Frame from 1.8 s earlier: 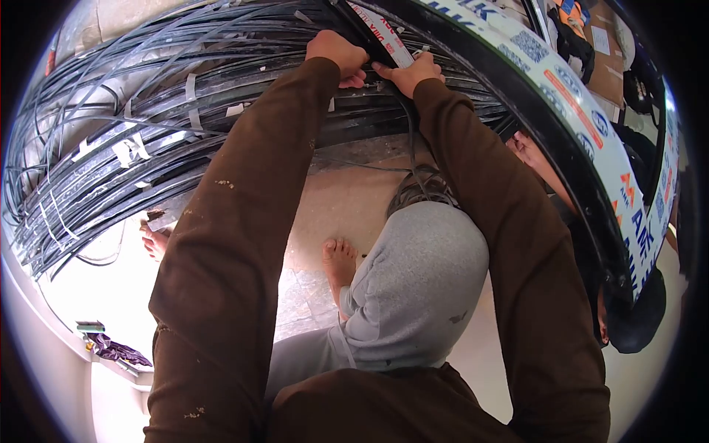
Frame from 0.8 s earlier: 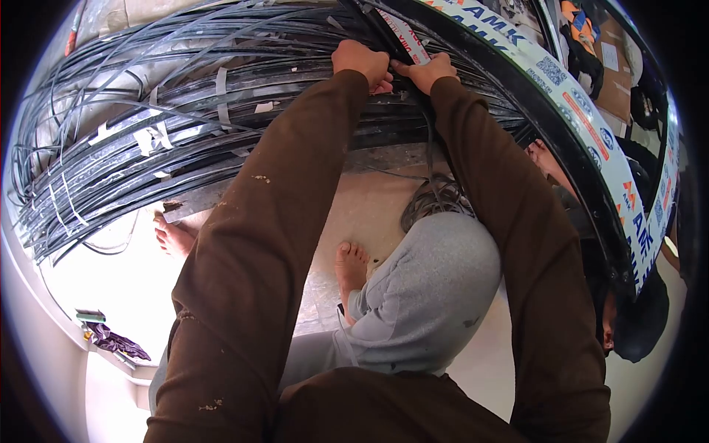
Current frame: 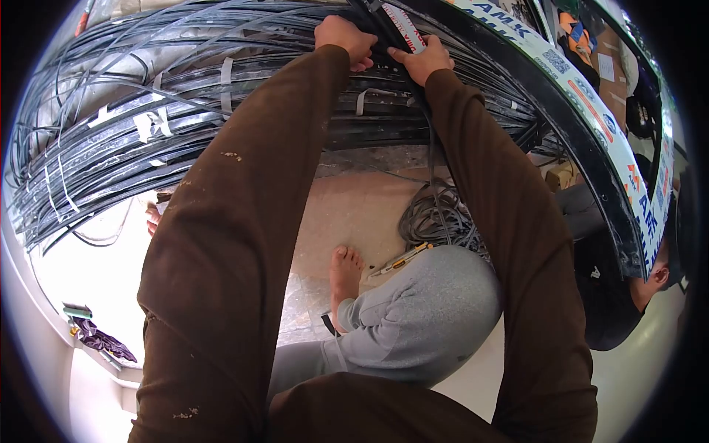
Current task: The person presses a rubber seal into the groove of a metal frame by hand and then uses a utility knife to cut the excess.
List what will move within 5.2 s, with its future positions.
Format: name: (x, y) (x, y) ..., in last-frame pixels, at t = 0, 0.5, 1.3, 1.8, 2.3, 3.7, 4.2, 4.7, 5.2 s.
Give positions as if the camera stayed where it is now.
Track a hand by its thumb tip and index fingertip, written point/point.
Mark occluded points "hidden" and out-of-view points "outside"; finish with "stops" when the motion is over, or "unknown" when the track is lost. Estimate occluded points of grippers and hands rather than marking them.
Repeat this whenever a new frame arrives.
left hand: (373, 40)/(367, 46) (379, 39)/(376, 46) (376, 33)/(375, 38) (373, 25)/(374, 37) (371, 26)/(371, 39) (363, 14)/(362, 32) (360, 15)/(365, 25) (356, 9)/(353, 23) (351, 5)/(353, 17)
right hand: (387, 51)/(426, 41) (377, 52)/(410, 39) (375, 47)/(408, 43) (380, 35)/(392, 19) (364, 38)/(391, 24) (355, 12)/(384, 4) (356, 15)/(375, 3) (354, 5)/(369, 1) outside

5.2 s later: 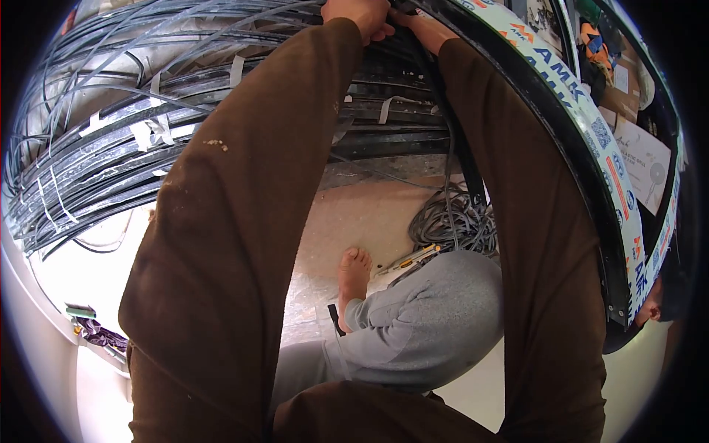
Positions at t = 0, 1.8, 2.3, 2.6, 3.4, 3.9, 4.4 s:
long black rubber seal: (451, 138) hidden (451, 136) (447, 136) (448, 143) (444, 142) (446, 153)

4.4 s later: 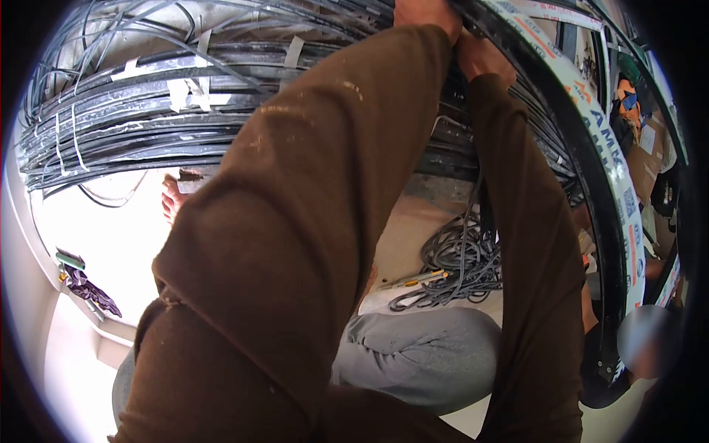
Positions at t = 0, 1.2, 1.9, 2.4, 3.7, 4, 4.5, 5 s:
left hand: (435, 2)/(426, 2) (439, 1)/(430, 8) (453, 3)/(439, 6) (437, 1)/(427, 8) (448, 80)/(437, 76) (473, 85)/(448, 49) (477, 140)/(462, 130) (482, 143)/(468, 147)
right hand: (453, 21)/(476, 21) (454, 24)/(475, 22) (456, 21)/(478, 11) (457, 38)/(473, 28) (472, 103)/(495, 97) (483, 121)/(508, 110) (483, 149)/(508, 149) (485, 158)/(510, 149)

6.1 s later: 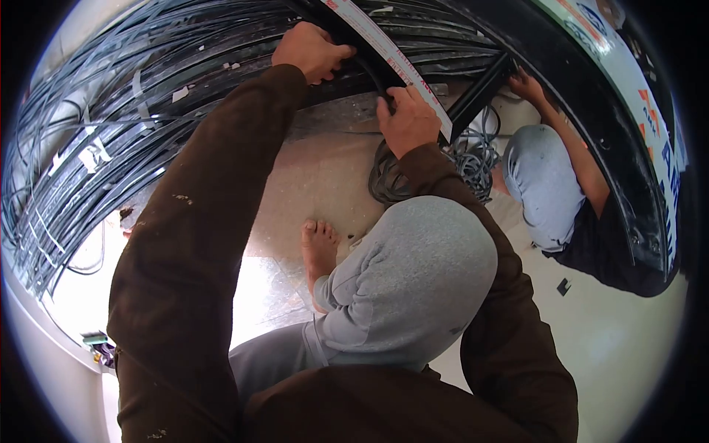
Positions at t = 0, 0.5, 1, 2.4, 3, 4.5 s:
long black rubber seal: (379, 86) (376, 85) (377, 82) (379, 100) (381, 103) (384, 111)
left hand: (352, 52)/(336, 59) (352, 51)/(335, 60) (351, 53)/(334, 56) (351, 56)/(333, 57) (352, 58)/(333, 53) (362, 73)/(339, 60)
right hand: (385, 101)/(390, 96) (379, 106)/(389, 104) (382, 106)/(390, 106) (373, 63)/(400, 49) (368, 64)/(402, 46) (375, 72)/(403, 55)

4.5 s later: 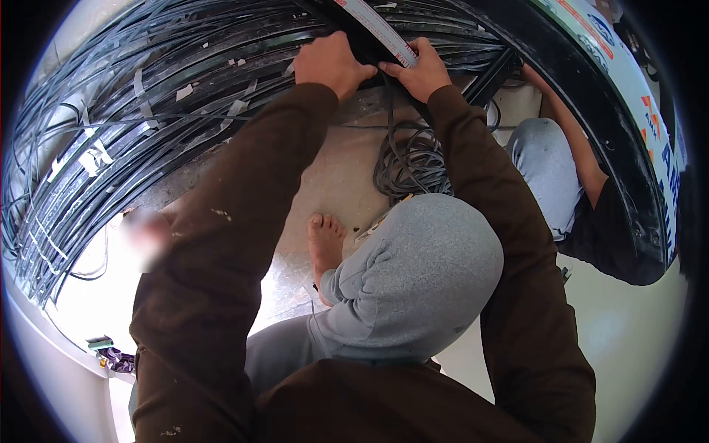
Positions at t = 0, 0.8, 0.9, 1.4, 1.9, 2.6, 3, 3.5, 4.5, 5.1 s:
long black rubber seal: (390, 105) (405, 97) (405, 99) (404, 105) (401, 105) (403, 107) (407, 111) (404, 109) (408, 112) (408, 115)
left hand: (369, 68)/(345, 55) (398, 82)/(397, 93) (399, 80)/(398, 90) (378, 66)/(376, 76) (372, 62)/(370, 65) (375, 64)/(371, 67) (380, 66)/(374, 71) (380, 66)/(375, 71) (382, 70)/(372, 74) (376, 69)/(367, 72)
right hand: (381, 67)/(408, 50) (383, 64)/(411, 50) (382, 65)/(411, 51) (381, 65)/(410, 51) (381, 66)/(407, 47) (384, 68)/(407, 48) (383, 67)/(407, 49) (393, 80)/(415, 59) (391, 77)/(414, 61) (389, 75)/(414, 58)

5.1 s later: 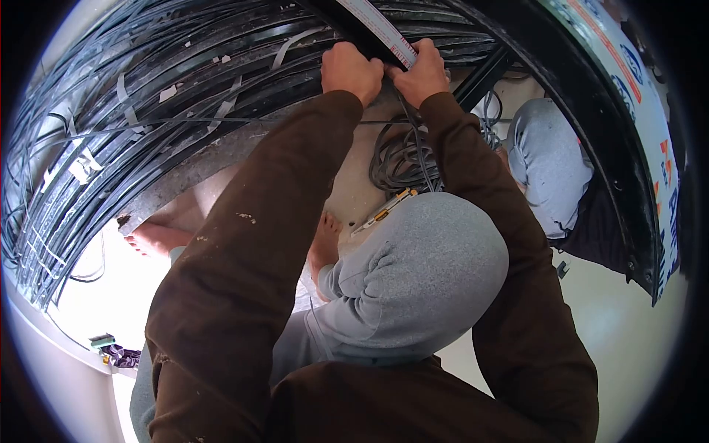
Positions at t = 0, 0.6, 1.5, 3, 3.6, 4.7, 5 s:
long black rubber seal: (404, 109) (409, 114) (410, 115) (418, 128) (413, 115) stops
left hand: (371, 60)/(361, 63) (375, 62)/(365, 63) (381, 67)/(358, 58) (382, 71)/(362, 62) stops
right hand: (384, 66)/(411, 48) (388, 79)/(412, 51) (390, 71)/(411, 46) (395, 80)/(415, 53) stops

